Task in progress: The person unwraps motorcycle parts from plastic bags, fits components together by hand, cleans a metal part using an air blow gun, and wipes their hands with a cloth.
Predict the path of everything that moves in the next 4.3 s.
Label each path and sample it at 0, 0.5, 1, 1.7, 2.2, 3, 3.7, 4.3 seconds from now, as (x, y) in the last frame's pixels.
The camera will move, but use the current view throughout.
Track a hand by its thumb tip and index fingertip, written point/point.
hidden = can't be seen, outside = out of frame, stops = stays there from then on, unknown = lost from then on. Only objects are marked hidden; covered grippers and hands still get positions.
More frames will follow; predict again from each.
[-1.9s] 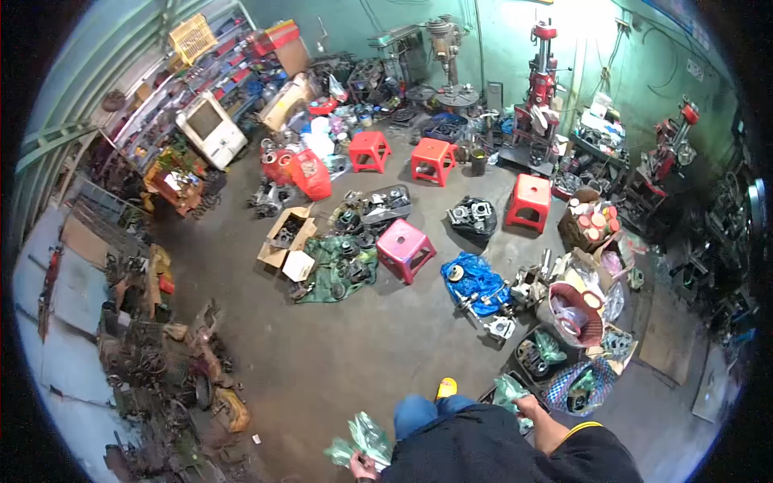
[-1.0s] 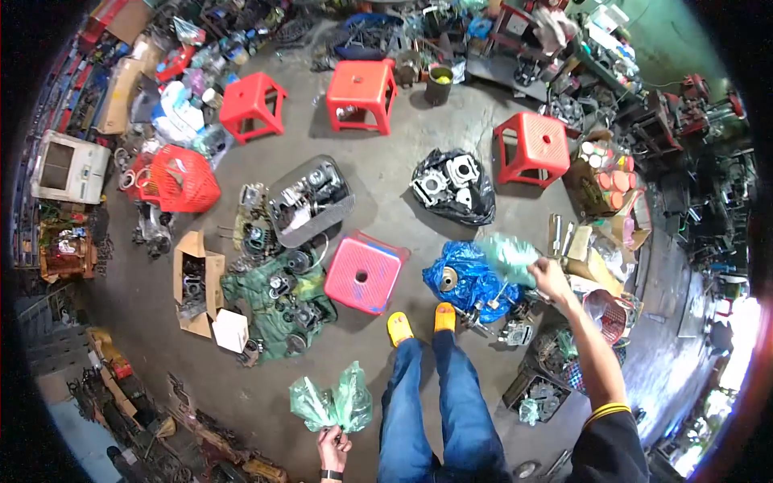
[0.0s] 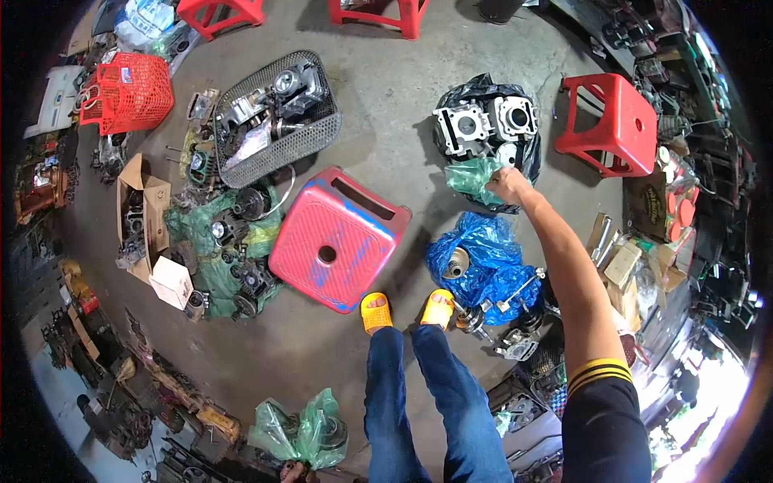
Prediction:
green plastic bag of parts: (473, 179) (491, 184) stops
green plastic bag of parts: (274, 430) (269, 406) (270, 444) (218, 462) (210, 405) (252, 346) stops
green plastic bag of parts: (321, 429) (320, 412) (320, 454) (236, 479) (226, 424) (267, 368) (255, 370) (254, 368)
left hand: (298, 463)/(301, 460) (298, 452)/(301, 449) outside outside (225, 431)/(225, 429) (263, 368)/(262, 366) (255, 360)/(260, 361) (247, 352)/(248, 344)
right hand: (488, 189)/(492, 185) (505, 157)/(506, 152) (491, 331)/(492, 330) (352, 466)/(355, 461) (257, 467)/(261, 464) (267, 368)/(268, 363) (264, 367)/(262, 359) (264, 372)/(263, 367)

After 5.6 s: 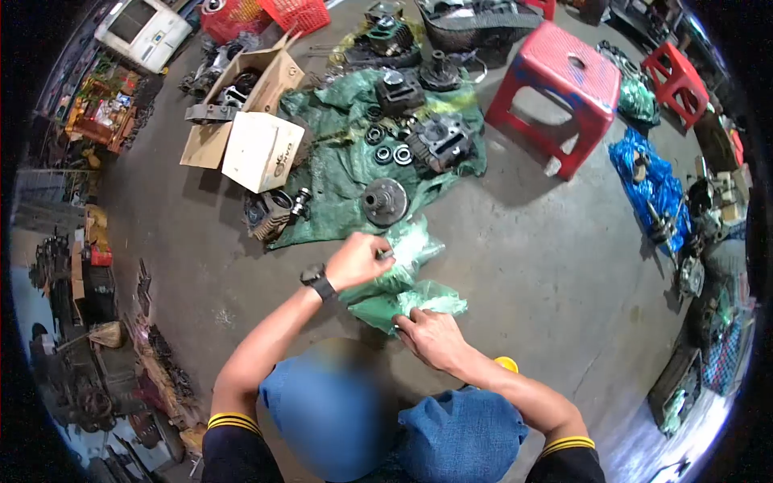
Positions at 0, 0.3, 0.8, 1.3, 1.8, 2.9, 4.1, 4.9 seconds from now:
green plastic bag of parts: (401, 257) (397, 249) (365, 116) (445, 80) (432, 93) stops
green plastic bag of parts: (408, 305) (412, 306) (427, 305) (443, 299) (428, 293) (297, 192) (294, 174) (309, 163)
grey metal clutch drum: (384, 200) (384, 200) (384, 200) (384, 200) (384, 200) (384, 200) (387, 182) (402, 238)
left hand: (392, 260)/(386, 253) (378, 261)/(372, 257) (364, 96)/(352, 93) (444, 56)/(437, 53) (419, 52)/(413, 51) (266, 345)/(273, 340) (305, 299)/(310, 293) (298, 163)/(297, 153)
right hand: (410, 335)/(404, 322) (407, 340)/(404, 328) (407, 344)/(403, 328) (409, 344)/(406, 331) (403, 332)/(410, 320) (302, 153)/(316, 156) (375, 180)/(392, 163) (394, 244)/(408, 223)

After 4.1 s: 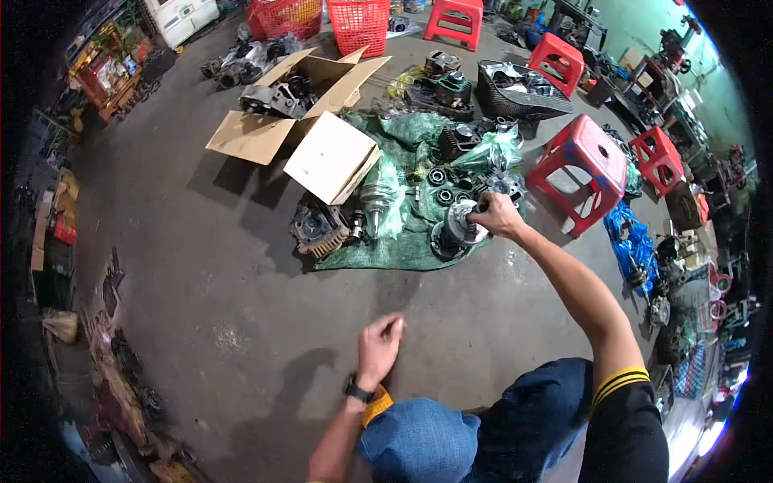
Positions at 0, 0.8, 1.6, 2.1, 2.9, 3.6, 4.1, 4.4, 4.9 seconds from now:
green plastic bag of parts: (382, 196) (396, 188) (370, 205) (368, 196) stops
grey metal clutch drum: (465, 222) (478, 272) (465, 285) (463, 279) (439, 249) stops
left hand: (402, 323)/(401, 317) (393, 186)/(393, 175) (360, 195)/(359, 198) (361, 201)/(359, 194) (359, 264)/(362, 246) (499, 187)/(494, 178) (552, 186)/(543, 176) (587, 170)/(578, 157) (542, 165)/(529, 156)
right hand: (473, 218)/(482, 207) (489, 274)/(497, 259) (479, 287)/(485, 270) (480, 283)/(488, 267) (494, 181)/(499, 179) (490, 129)/(499, 120) (509, 149)/(510, 139) (522, 179)/(518, 171) (502, 111)/(508, 109)

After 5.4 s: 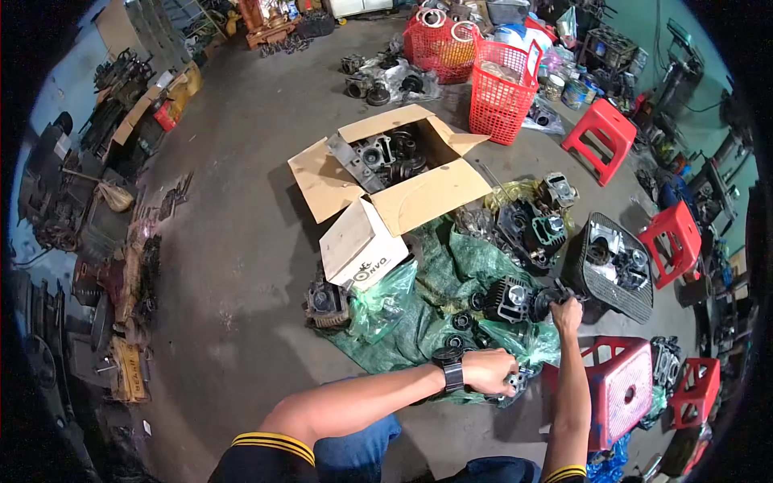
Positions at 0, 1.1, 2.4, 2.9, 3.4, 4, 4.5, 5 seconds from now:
dark metal clutch drum: (552, 302) (570, 307) (584, 335) (552, 306) (552, 300) (554, 305) (559, 306) (580, 307)
left hand: (511, 395)/(510, 376) (512, 389)/(515, 366) (505, 401)/(506, 372) (499, 404)/(501, 373) (500, 398)/(502, 367) (498, 397)/(503, 370) (502, 396)/(504, 368) (505, 382)/(502, 358)
right hand: (554, 303)/(566, 304) (584, 303)/(587, 310) (610, 340)/(605, 330) (557, 300)/(567, 301) (561, 295)/(572, 299) (563, 301)/(576, 295) (565, 302)/(575, 299) (596, 308)/(601, 310)

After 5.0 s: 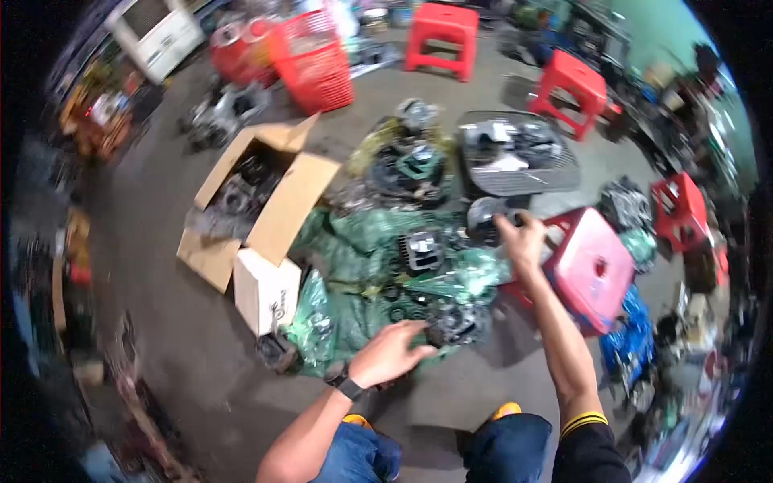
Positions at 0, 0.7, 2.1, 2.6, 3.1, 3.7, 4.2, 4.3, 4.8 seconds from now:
dark metal clutch drum: (488, 220) outside hidden outside stops
left hand: (432, 348)/(421, 325) outside unknown

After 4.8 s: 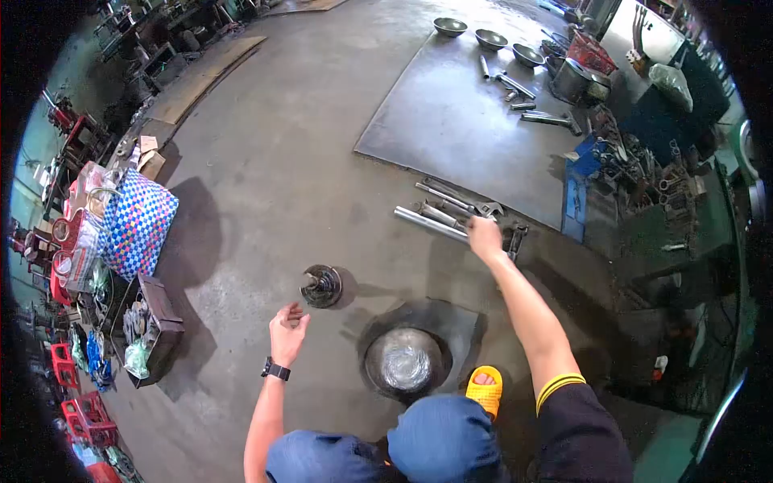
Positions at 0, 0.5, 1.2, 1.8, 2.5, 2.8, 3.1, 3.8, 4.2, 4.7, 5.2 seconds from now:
dark metal clutch drum: (321, 286) (323, 285) (305, 303) (308, 299) (271, 278) (266, 316) (270, 325) (274, 333) (274, 333) (266, 322) (209, 333)
short metal punch: (313, 278) (309, 283) (291, 306) (290, 296) (248, 280) (247, 314) (251, 324) (260, 291) hidden hidden hidden
thick dark steel bar: (441, 216) (455, 219) (298, 295) (281, 290) (265, 222) (396, 265) (438, 287) (439, 257) (456, 227) (431, 224) (431, 224)
left hand: (308, 317)/(298, 304) (326, 292)/(311, 288) (303, 305)/(292, 296) (303, 301)/(293, 295) (264, 276)/(251, 284) (262, 313)/(249, 318) (262, 325)/(246, 315) (257, 292)/(245, 285) (302, 294)/(293, 269) (267, 326)/(251, 317) (196, 354)/(201, 346)
right hand: (470, 226)/(471, 227) (482, 230)/(485, 227) (291, 310)/(294, 302) (303, 303)/(315, 303) (269, 261)/(270, 251) (388, 276)/(386, 271) (434, 295)/(439, 287) (427, 252)/(428, 255) (458, 232)/(461, 218) (361, 269)/(356, 258) (314, 303)/(311, 292)

